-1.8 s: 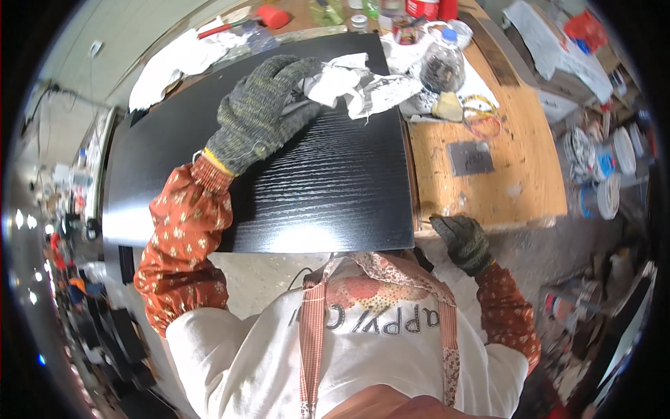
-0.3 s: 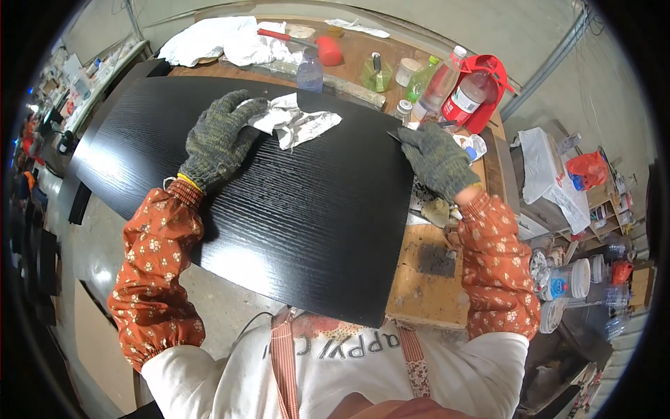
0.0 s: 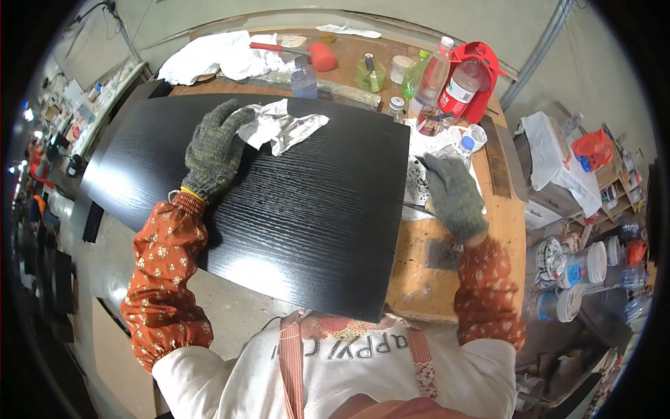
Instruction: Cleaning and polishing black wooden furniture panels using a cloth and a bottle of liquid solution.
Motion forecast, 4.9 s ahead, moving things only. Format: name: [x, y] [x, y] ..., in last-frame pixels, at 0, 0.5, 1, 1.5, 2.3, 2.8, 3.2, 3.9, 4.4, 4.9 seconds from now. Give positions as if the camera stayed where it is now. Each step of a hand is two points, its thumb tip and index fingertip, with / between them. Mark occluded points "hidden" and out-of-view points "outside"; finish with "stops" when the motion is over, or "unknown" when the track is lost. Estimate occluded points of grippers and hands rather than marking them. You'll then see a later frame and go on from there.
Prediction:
crumpled white wiping cloth: [278, 126] [281, 124] [275, 122] [299, 136] [324, 151] [284, 156] [292, 144] [295, 129] [285, 110] [341, 106]
small clear bottle with white cap: [396, 109] [396, 109] [396, 109] [396, 109] [396, 109] [396, 109] [410, 113] [417, 126] [433, 143] [484, 160]
left hand: [239, 137]/[250, 112] [237, 130]/[249, 116] [258, 140]/[240, 95] [285, 137]/[288, 76] [315, 142]/[296, 104] [286, 178]/[290, 133] [297, 165]/[287, 123] [300, 147]/[290, 109] [296, 124]/[285, 94] [354, 123]/[349, 96]
right hand: [429, 178]/[425, 162] [446, 257]/[445, 221] [490, 300]/[495, 261] [446, 239]/[453, 180] [339, 170]/[364, 103] [387, 134]/[410, 117] [394, 118]/[408, 113] [432, 126]/[418, 102] [439, 151]/[435, 121] [449, 174]/[470, 147]

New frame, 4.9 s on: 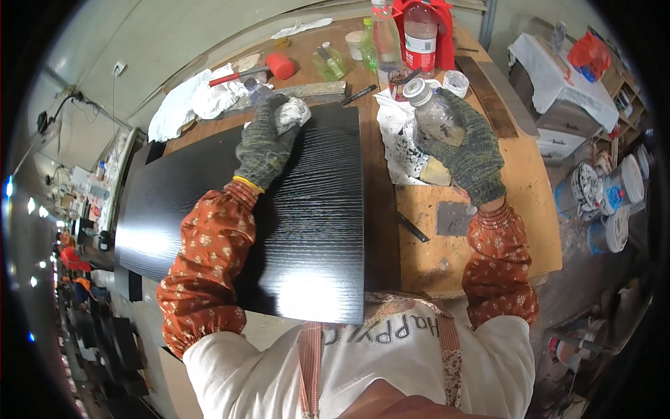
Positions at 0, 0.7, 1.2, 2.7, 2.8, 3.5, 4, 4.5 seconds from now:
crumpled white wiping cloth: [291, 112] [317, 108] [243, 114] [355, 126] [362, 130] [216, 150] [328, 118] [244, 127]
small clear bottle with white cap: [435, 113] [479, 142] [462, 134] [453, 134] [452, 136] [374, 114] [382, 108] [436, 114]
left hand: [309, 122]/[296, 99] [320, 124]/[314, 95] [255, 121]/[241, 105] [342, 135]/[342, 103] [355, 142]/[361, 109] [222, 158]/[208, 141] [328, 127]/[320, 106] [253, 132]/[240, 121]
right hand: [426, 138]/[439, 100] [447, 163]/[470, 122] [433, 159]/[458, 120] [437, 163]/[460, 123] [437, 164]/[459, 124] [400, 117]/[381, 86] [412, 122]/[404, 86] [449, 135]/[463, 100]

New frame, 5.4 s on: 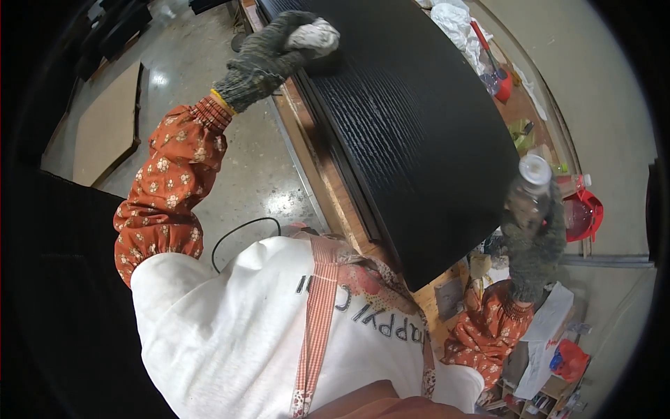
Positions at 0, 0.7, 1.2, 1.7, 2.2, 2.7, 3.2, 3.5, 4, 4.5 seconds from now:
crumpled white wiping cloth: [314, 38] [209, 77] [304, 74] [362, 105] [380, 112] [360, 82] [361, 85] [343, 64] [342, 77] [318, 32]
small clear bottle with white cap: [530, 196] [394, 108] [426, 87] [472, 73] [483, 82] [470, 78] [471, 80] [474, 81] [477, 77] [567, 162]
left hand: [318, 56]/[319, 22] [215, 90]/[201, 70] [299, 109]/[286, 49] [349, 128]/[373, 87] [357, 133]/[388, 96] [346, 104]/[363, 55] [350, 104]/[356, 58] [332, 84]/[341, 41] [331, 103]/[347, 55] [323, 45]/[317, 17]
right hand: [508, 213]/[549, 177] [432, 126]/[407, 74] [443, 122]/[438, 65] [466, 65]/[487, 46] [473, 77]/[497, 62] [455, 67]/[487, 43] [456, 67]/[482, 41] [460, 66]/[490, 44] [462, 66]/[492, 45] [554, 153]/[576, 158]

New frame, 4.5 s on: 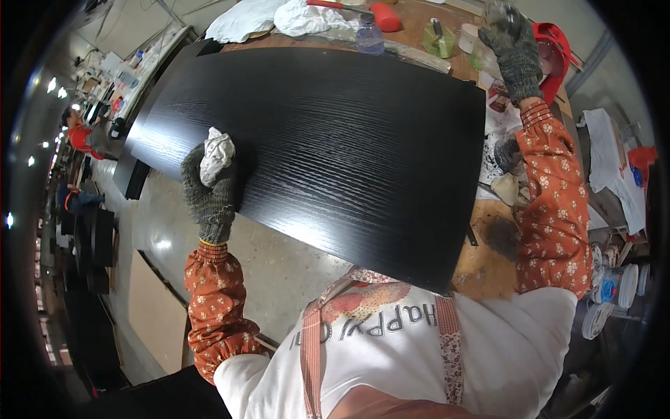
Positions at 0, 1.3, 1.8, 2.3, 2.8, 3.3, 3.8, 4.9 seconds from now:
crumpled white wiping cloth: [217, 155] [186, 130] [192, 125] [189, 128] [181, 136] stops
small metal scraper blade: hidden hidden hidden [305, 201] [287, 217] [299, 212] [244, 194] [322, 149]
left hand: [229, 161]/[205, 146] [184, 123]/[179, 120] [188, 125]/[182, 118] [191, 116]/[184, 118] [183, 130]/[171, 134] [186, 126]/[173, 132] [186, 128]/[178, 131] [182, 132]/[170, 127]
right hand: [481, 32]/[501, 13] [469, 230]/[470, 224] [538, 190]/[534, 170] [350, 205]/[314, 188] [328, 234]/[299, 211] [337, 228]/[306, 204] [265, 202]/[250, 185] [357, 166]/[335, 144]

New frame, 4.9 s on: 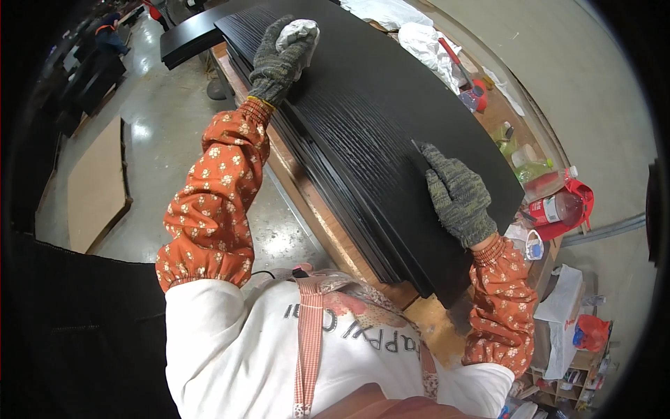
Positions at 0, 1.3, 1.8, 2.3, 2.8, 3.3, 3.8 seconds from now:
crumpled white wiping cloth: [299, 37] [307, 34] [321, 48] [276, 66] [311, 98] [323, 111] [353, 143]
small metal scraper blade: [416, 145] [314, 113] [362, 142] [496, 180] [499, 186] [499, 183] [514, 191]
left hand: [304, 36]/[295, 23] [324, 40]/[300, 22] [325, 60]/[316, 38] [286, 88]/[288, 63] [305, 124]/[323, 99] [307, 131]/[332, 108] [321, 156]/[357, 139]
right hand: [431, 175]/[426, 149] [329, 142]/[328, 122] [378, 165]/[372, 143] [492, 216]/[503, 192] [497, 221]/[506, 199] [496, 218]/[506, 197] [503, 222]/[513, 203]

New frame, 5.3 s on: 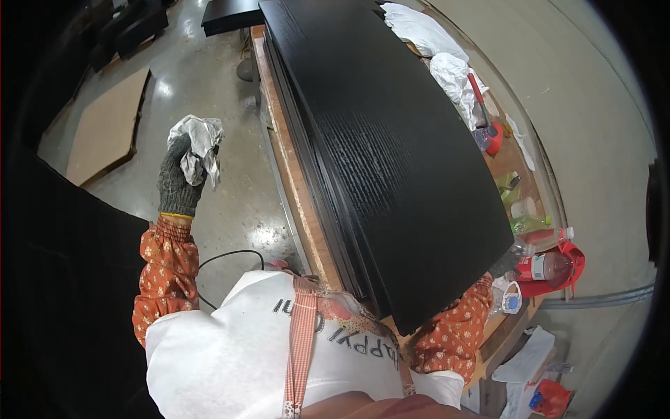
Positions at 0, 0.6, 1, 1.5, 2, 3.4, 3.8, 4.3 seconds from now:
crumpled white wiping cloth: [199, 145] [232, 162] [183, 188] [192, 169] [338, 86] [374, 148] [346, 51] [469, 145]
small clear bottle with white cap: hidden [450, 149] [382, 107] [364, 119] [464, 137] [507, 217] [504, 287] [454, 306]
left hand: [179, 141]/[192, 127] [212, 162]/[221, 152] [163, 189]/[171, 179] [176, 169]/[185, 157] [317, 113]/[340, 86] [334, 154]/[367, 150] [353, 59]/[353, 48] [461, 157]/[468, 144]
right hand: [510, 230]/[526, 234] [456, 172]/[458, 113] [397, 120]/[368, 89] [385, 140]/[363, 101] [445, 134]/[484, 108] [499, 214]/[526, 212] [497, 273]/[530, 287] [444, 295]/[472, 305]

